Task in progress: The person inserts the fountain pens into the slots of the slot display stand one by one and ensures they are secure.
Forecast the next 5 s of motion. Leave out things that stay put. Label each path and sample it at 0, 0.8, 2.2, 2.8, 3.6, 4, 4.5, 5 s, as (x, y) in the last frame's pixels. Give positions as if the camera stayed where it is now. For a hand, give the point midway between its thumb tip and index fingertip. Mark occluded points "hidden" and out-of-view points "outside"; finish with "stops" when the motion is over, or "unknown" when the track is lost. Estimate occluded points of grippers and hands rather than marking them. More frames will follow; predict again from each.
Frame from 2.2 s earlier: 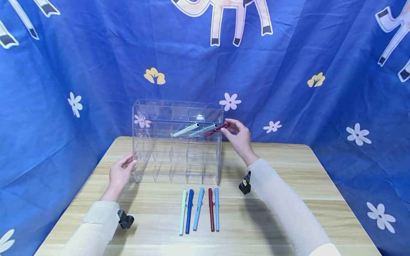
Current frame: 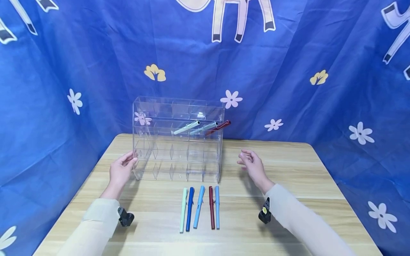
pale blue fountain pen: (217, 208) (217, 208) (220, 207) (230, 199) (230, 165) (218, 155) (204, 145) (194, 143)
right hand: (231, 152) (215, 185) (207, 203) (219, 194) (221, 164) (209, 155) (195, 144) (185, 143)

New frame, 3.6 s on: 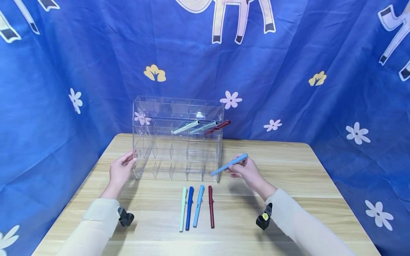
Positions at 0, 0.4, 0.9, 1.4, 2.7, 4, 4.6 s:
pale blue fountain pen: (230, 164) (218, 154) (204, 145) (195, 142) (187, 148) stops
right hand: (221, 164) (209, 155) (195, 144) (185, 142) (177, 146) (182, 145) (181, 144)

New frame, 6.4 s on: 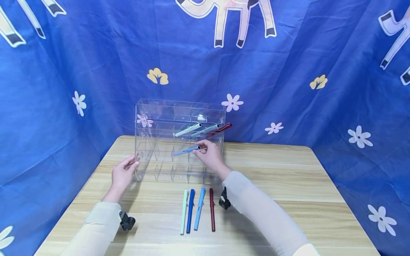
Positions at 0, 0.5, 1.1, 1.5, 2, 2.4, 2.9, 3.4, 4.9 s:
dark red fountain pen: (212, 210) (212, 210) (212, 210) (212, 210) (212, 210) (212, 209) (215, 209) (221, 208) (220, 153)
right hand: (183, 148) (198, 145) (217, 155) (214, 173) (208, 188) (202, 194) (200, 198) (207, 198) (217, 153)

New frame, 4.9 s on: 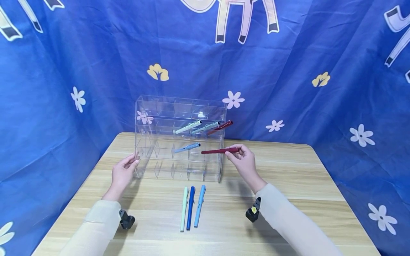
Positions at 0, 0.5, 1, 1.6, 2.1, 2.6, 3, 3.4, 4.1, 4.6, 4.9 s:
dark red fountain pen: (221, 151) (215, 147) (210, 148) (206, 148) stops
right hand: (217, 151) (211, 147) (203, 148) (198, 146) (198, 146) (198, 146) (199, 146) (200, 145) (200, 146) (209, 143) (223, 144)

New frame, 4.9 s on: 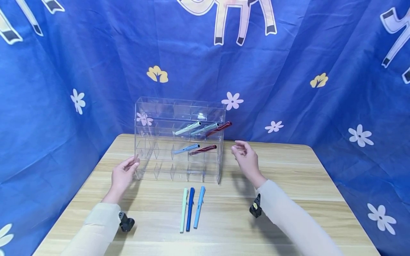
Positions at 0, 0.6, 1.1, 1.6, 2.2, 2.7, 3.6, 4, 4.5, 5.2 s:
sky blue fountain pen: (199, 208) (199, 208) (199, 208) (199, 208) (200, 207) (203, 207) (204, 197) (207, 183) (222, 161) (232, 148)
right hand: (222, 145) (224, 164) (213, 183) (199, 191) (188, 195) (190, 198) (192, 188) (199, 177) (216, 159) (225, 148)

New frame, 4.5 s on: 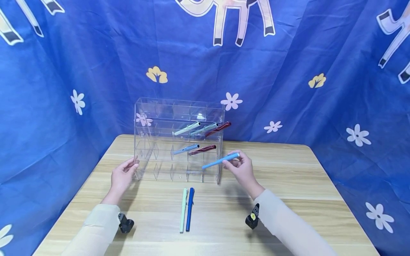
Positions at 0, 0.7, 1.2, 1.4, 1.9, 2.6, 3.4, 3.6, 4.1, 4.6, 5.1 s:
sky blue fountain pen: (222, 161) (232, 148) (224, 149) (221, 149) (218, 150) stops
right hand: (215, 159) (224, 148) (217, 148) (216, 147) (212, 147) (210, 148) (212, 146) (213, 146) (212, 147) (213, 146) (221, 154)

